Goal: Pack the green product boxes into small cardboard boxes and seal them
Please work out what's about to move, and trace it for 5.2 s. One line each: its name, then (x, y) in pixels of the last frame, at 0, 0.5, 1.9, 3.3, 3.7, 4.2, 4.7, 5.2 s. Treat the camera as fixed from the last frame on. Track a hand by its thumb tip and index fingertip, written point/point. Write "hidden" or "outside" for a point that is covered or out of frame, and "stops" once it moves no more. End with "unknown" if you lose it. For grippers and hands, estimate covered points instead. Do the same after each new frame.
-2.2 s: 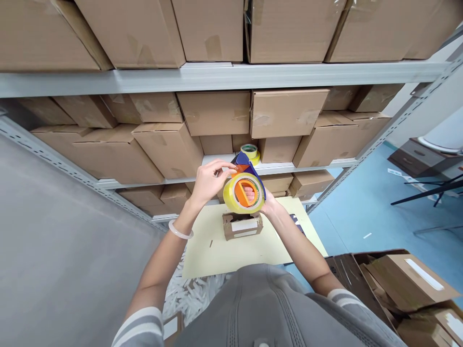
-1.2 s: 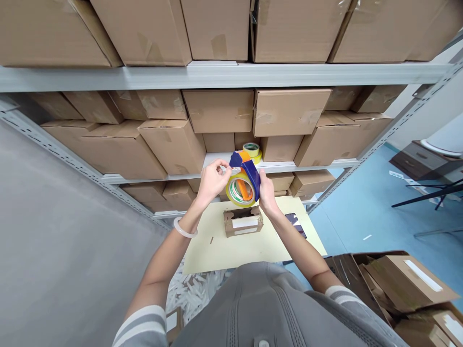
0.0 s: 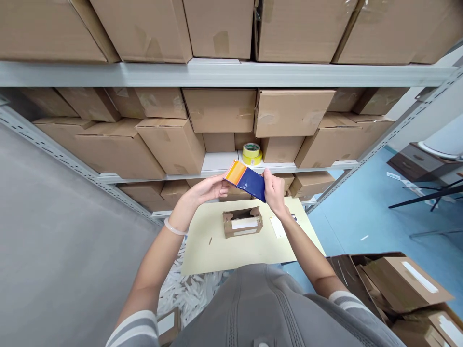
orange and blue tape dispenser with yellow tape roll: (245, 180) (245, 181) (248, 175) (249, 186) (247, 186) (241, 190) (244, 192) (248, 187)
left hand: (230, 176)/(230, 180) (231, 177)/(230, 181) (228, 175)/(230, 179) (233, 185)/(232, 189) (228, 199)/(234, 199) (224, 205)/(229, 211) (232, 214)/(239, 215) (197, 199)/(178, 201)
right hand: (266, 171)/(263, 188) (263, 169)/(260, 185) (259, 183)/(255, 180) (260, 195)/(257, 192) (259, 195)/(256, 193) (254, 198)/(253, 195) (254, 200)/(249, 197) (254, 199)/(255, 192)

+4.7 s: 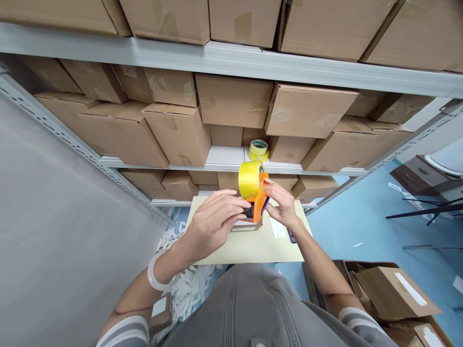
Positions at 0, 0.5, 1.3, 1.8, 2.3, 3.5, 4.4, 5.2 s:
orange and blue tape dispenser with yellow tape roll: (254, 192) (255, 186) (262, 198) (253, 216) (255, 217) (261, 215) (270, 195) (264, 193)
left hand: (242, 215)/(250, 217) (207, 196)/(187, 196) (239, 222)/(237, 224) (232, 221)/(234, 221) (236, 218)/(235, 220) (237, 218)/(236, 220) (233, 191)/(239, 189) (241, 191)/(245, 197)
right hand: (261, 201)/(257, 197) (261, 199)/(262, 191) (267, 206)/(270, 202) (257, 219)/(261, 218) (259, 220)/(264, 220) (264, 220)/(267, 217) (278, 204)/(274, 200) (278, 202)/(269, 203)

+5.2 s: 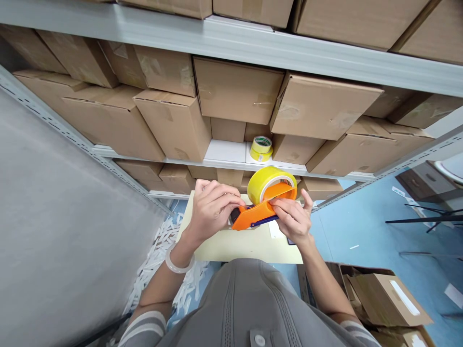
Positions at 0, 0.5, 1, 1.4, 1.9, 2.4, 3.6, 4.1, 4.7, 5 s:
orange and blue tape dispenser with yellow tape roll: (265, 201) (262, 207) (267, 205) (269, 209) (271, 209) (258, 210) (248, 216) (250, 217) (255, 216) (261, 225)
left hand: (238, 198)/(243, 205) (230, 206)/(236, 213) (235, 226)/(244, 215) (241, 232)/(247, 224) (247, 238)/(253, 224) (236, 238)/(242, 223) (229, 210)/(230, 217) (235, 234)/(230, 226) (234, 218)/(220, 226) (224, 228)/(213, 237)
right hand: (279, 211)/(269, 212) (276, 216)/(269, 220) (281, 215)/(274, 216) (283, 217)/(277, 218) (283, 216)/(280, 215) (273, 218)/(268, 214) (262, 234)/(264, 224) (266, 235)/(265, 224) (268, 235)/(269, 228) (278, 234)/(273, 233)

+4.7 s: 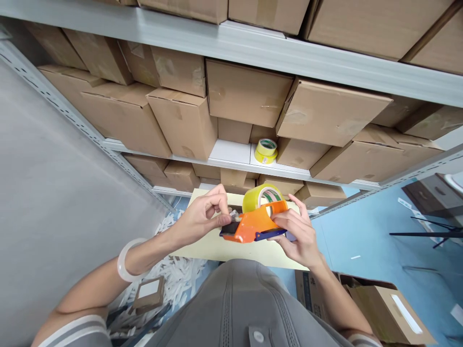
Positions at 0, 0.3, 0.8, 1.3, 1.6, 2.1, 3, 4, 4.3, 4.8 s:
orange and blue tape dispenser with yellow tape roll: (257, 216) (263, 224) (277, 227) (281, 223) (275, 223) (269, 192) (262, 208) (296, 212) (290, 209) (287, 206)
dark smartphone: (289, 243) (289, 243) (289, 243) (289, 243) (289, 243) (289, 243) (289, 243) (289, 243) (305, 229) (300, 231)
left hand: (237, 216)/(222, 223) (226, 225)/(216, 233) (203, 239)/(196, 249) (205, 271)/(203, 278) (206, 253)/(205, 261) (212, 195)/(206, 197) (235, 201)/(223, 197) (290, 215)/(276, 203) (285, 213)/(272, 202) (282, 210)/(269, 200)
right hand: (269, 236)/(270, 228) (278, 235)/(274, 234) (293, 234)/(288, 239) (291, 231)/(289, 234) (293, 229)/(285, 232) (281, 209)/(280, 198) (271, 206)/(271, 209) (312, 220)/(306, 219) (296, 240)/(294, 234) (304, 234)/(303, 228)

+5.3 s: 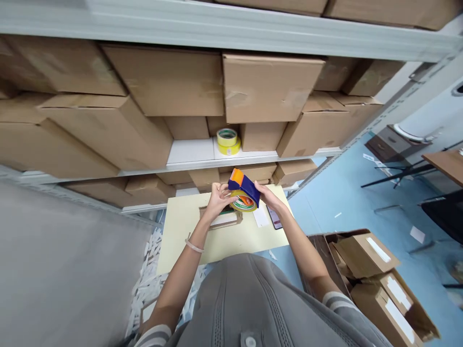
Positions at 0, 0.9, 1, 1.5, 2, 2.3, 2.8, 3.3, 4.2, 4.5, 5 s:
orange and blue tape dispenser with yellow tape roll: (245, 191) (226, 209) (231, 210) (226, 212) (255, 200) (265, 196) (267, 196) (268, 198) (255, 200) (254, 201) (249, 202)
left hand: (238, 199)/(221, 191) (176, 211)/(174, 218) (176, 213)/(174, 218) (169, 210)/(164, 218) (167, 214)/(164, 220) (190, 198)/(182, 203) (198, 205)/(189, 208) (197, 212)/(192, 216) stops
right hand: (254, 183)/(245, 190) (229, 195)/(235, 207) (232, 197)/(240, 208) (227, 212)/(242, 210) (250, 200)/(267, 196) (257, 193)/(271, 194) (261, 192)/(272, 196) (262, 194)/(274, 198) (249, 198)/(264, 197) (246, 200)/(260, 201) (241, 203)/(253, 200)

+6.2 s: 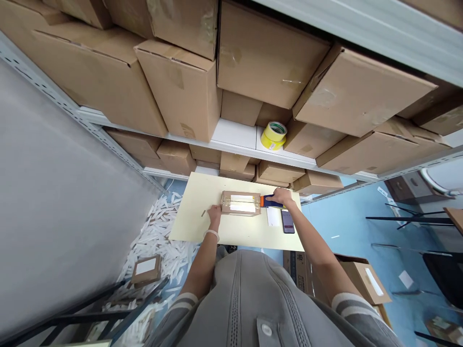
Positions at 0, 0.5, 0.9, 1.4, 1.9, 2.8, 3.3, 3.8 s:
orange and blue tape dispenser with yellow tape roll: (273, 200) (272, 202) (275, 207) (290, 214) (268, 208) (266, 211) (264, 213) (274, 185)
left hand: (221, 204)/(220, 208) (243, 197)/(236, 188) (244, 214)/(252, 197) stops
right hand: (266, 200)/(275, 199) (266, 199)/(274, 198) (269, 204)/(277, 207) (287, 211)/(290, 217) (263, 207)/(269, 206) unknown

